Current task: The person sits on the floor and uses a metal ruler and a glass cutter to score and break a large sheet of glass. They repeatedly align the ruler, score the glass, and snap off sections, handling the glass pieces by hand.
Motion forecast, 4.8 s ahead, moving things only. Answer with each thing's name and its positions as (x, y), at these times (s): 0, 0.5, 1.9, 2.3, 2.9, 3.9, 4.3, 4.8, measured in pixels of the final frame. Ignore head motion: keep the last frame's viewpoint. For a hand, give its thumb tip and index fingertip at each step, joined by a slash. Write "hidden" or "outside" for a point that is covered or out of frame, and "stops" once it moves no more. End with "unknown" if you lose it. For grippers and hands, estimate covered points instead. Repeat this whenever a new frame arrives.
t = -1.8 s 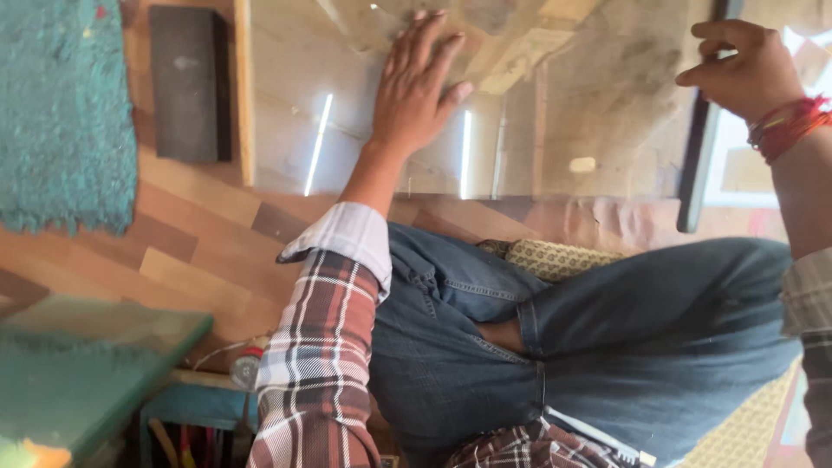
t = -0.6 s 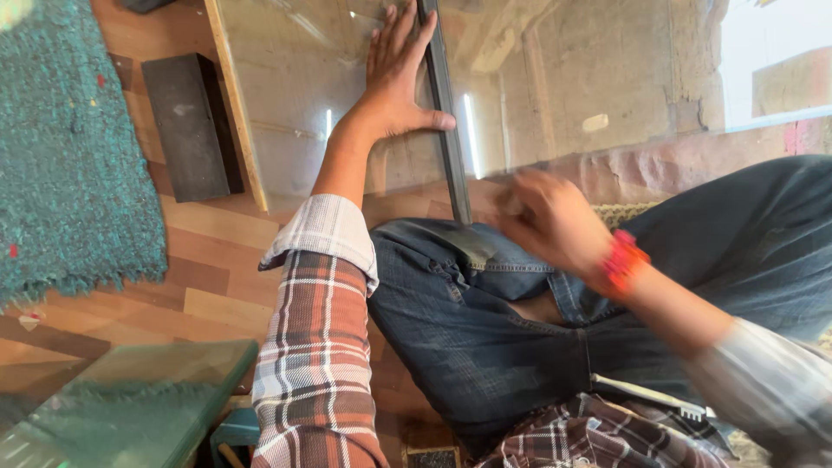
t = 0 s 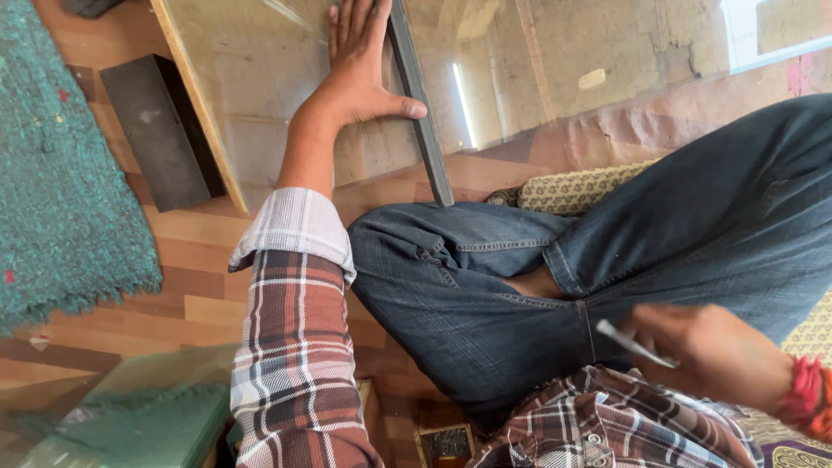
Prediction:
long dark metal ruler: (407, 65) (409, 70) (407, 30) (405, 17) (406, 42) (585, 75) stops
silver glass cutter: (640, 346) (512, 163) hidden hidden hidden (542, 232) (520, 212) (520, 209)
large clear glass sheet: (546, 58) (546, 58) (546, 58) (546, 58) (546, 58) (568, 62) (560, 79) (558, 86)
left hand: (421, 119)/outside (421, 119)/outside (437, 110)/outside (438, 109)/outside (435, 111)/outside (466, 166)/(432, 90) (462, 189)/(436, 105) (463, 189)/(434, 109)
right hand: (634, 359)/(630, 338) (506, 165)/(489, 152) unknown

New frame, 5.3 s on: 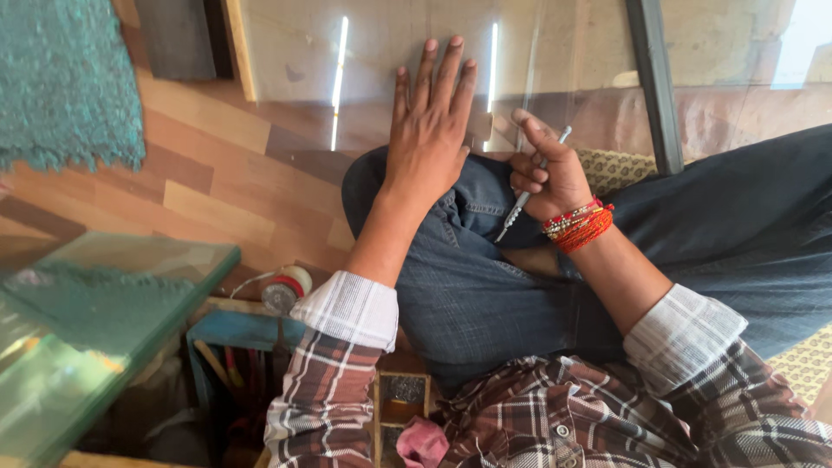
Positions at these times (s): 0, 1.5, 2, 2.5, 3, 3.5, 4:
long dark metal ruler: (647, 39) outside outside stops
silver glass cutter: (530, 186) (549, 351) stops
large clear glass sheet: (637, 65) (717, 37) (717, 37) outside outside outside outside
small clear glass pane: (390, 65) (423, 38) (428, 27) outside outside outside outside
left hand: (464, 144)/(468, 61) (509, 122)/(517, 114) (586, 161)/(556, 126) outside (614, 18)/outside outside (577, 110)/(602, 51)
right hand: (534, 124)/(520, 116) (758, 25)/outside outside (692, 10)/outside (687, 1)/outside (635, 99)/(665, 45) outside

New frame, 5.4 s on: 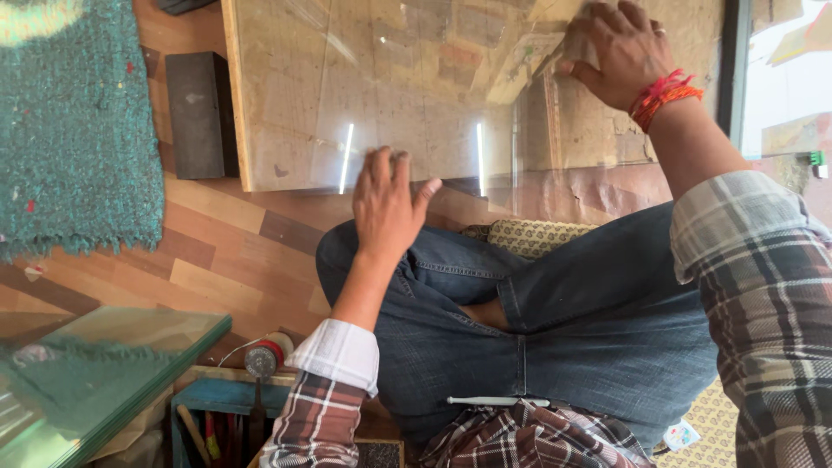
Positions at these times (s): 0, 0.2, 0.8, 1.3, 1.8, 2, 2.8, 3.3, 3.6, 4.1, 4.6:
large clear glass sheet: (598, 91) (594, 94) (584, 103) (565, 117) (549, 120) (546, 133) (538, 135) (539, 143) (536, 147) (561, 143) (594, 139)
small clear glass pane: (416, 91) (406, 95) (393, 102) (377, 109) (379, 115) (401, 133) (400, 136) (398, 138) (396, 142) (390, 139) (389, 137)
left hand: (439, 180)/(402, 157) (412, 162)/(376, 141) (455, 173)/(403, 125) (390, 176)/(368, 109) (351, 200)/(349, 133) (403, 203)/(394, 175) (465, 190)/(465, 196) (464, 199)/(461, 202) (460, 203)/(459, 206) stops
right hand: (577, 69)/(585, 30) (568, 78)/(580, 50) (555, 108)/(563, 67) (553, 174)/(569, 99) (530, 204)/(553, 166) (530, 230)/(545, 200) (557, 172)/(546, 183) (512, 196)/(510, 197) (507, 201)/(503, 200) (506, 201)/(501, 205) (508, 205)/(503, 207)

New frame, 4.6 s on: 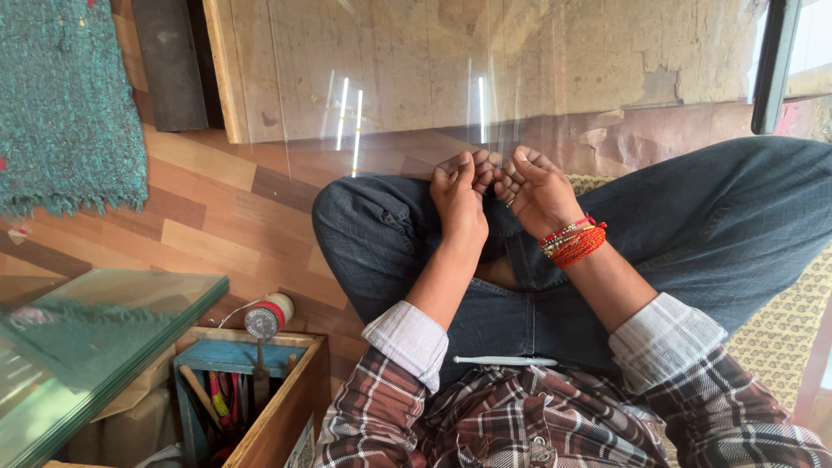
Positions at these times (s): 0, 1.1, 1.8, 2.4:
large clear glass sheet: (624, 72) (618, 61) (581, 90) (572, 102)
small clear glass pane: (390, 75) (395, 71) (409, 84) (407, 88)
left hand: (466, 153)/(465, 156) (501, 173)/(500, 166) (466, 153)/(457, 151) (456, 144)/(456, 140)
right hand: (521, 151)/(516, 154) (499, 124)/(482, 126) (505, 164)/(507, 117) (512, 196)/(514, 127)

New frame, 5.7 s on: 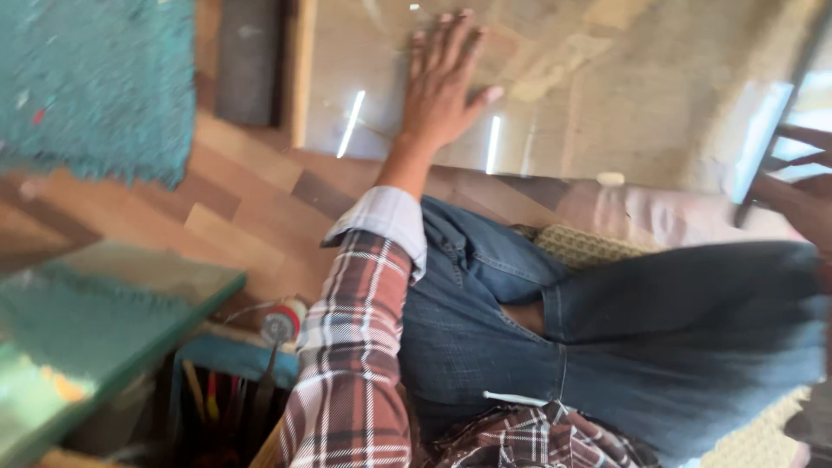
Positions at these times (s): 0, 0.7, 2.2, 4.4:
long dark metal ruler: (789, 97) (496, 86) (499, 82) (488, 50)
silver glass cutter: (526, 400) (526, 400) (573, 240) (546, 44)
left hand: (497, 89)/(478, 26) (491, 152)/(507, 53) (478, 166)/(501, 50) (481, 157)/(499, 41)

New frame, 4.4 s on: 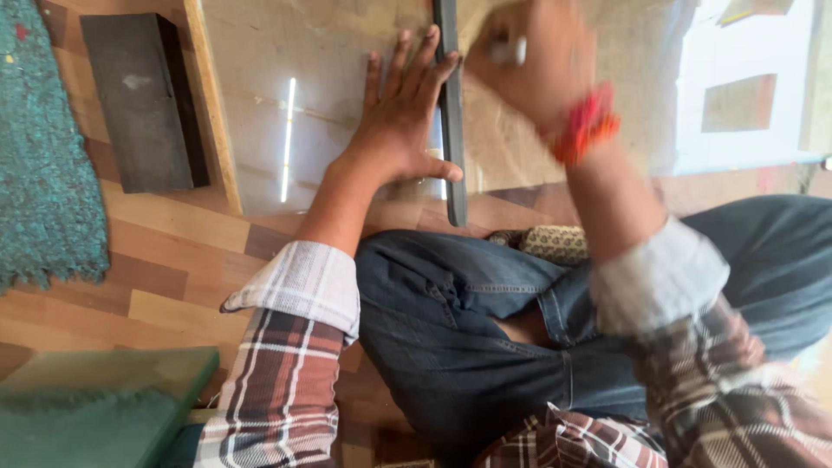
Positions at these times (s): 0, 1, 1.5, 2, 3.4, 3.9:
long dark metal ruler: (449, 78) (648, 155) (648, 155) (648, 155) (546, 117) (687, 116)
silver glass cutter: (510, 51) (567, 397) stops
large clear glass sheet: (559, 91) (599, 149) (656, 151) (744, 150) outside outside
small clear glass pane: hidden hidden (375, 142) (390, 131) (418, 124) (417, 126)
left hand: (456, 184)/(453, 52) (479, 235)/(495, 159) (490, 235)/(487, 165) (495, 245)/(477, 162) (513, 234)/(465, 221) (468, 192)/(468, 200)
right hand: (479, 82)/(486, 80) (538, 272)/(523, 254) (517, 215)/(506, 213) (540, 207)/(520, 200) (562, 234)/(551, 204) (667, 196)/(659, 164)

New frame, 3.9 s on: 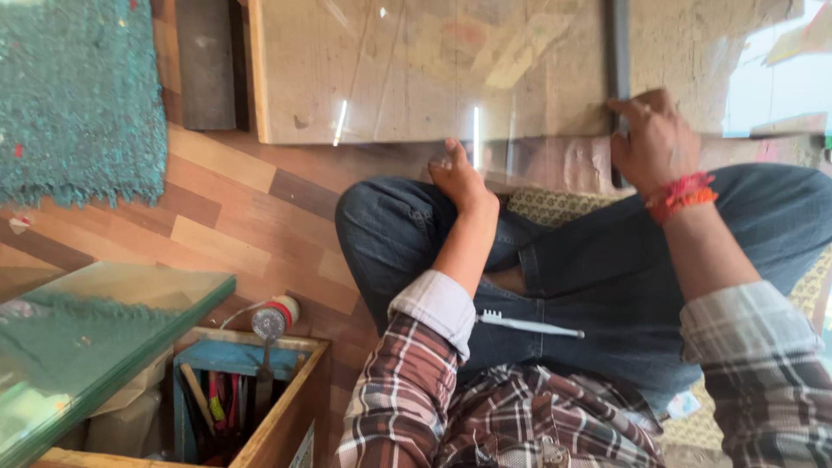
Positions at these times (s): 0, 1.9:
small clear glass pane: (410, 78) outside
left hand: (451, 139)/(453, 151) (126, 137)/(126, 141)
right hand: (618, 136)/(611, 107) (587, 135)/(597, 105)

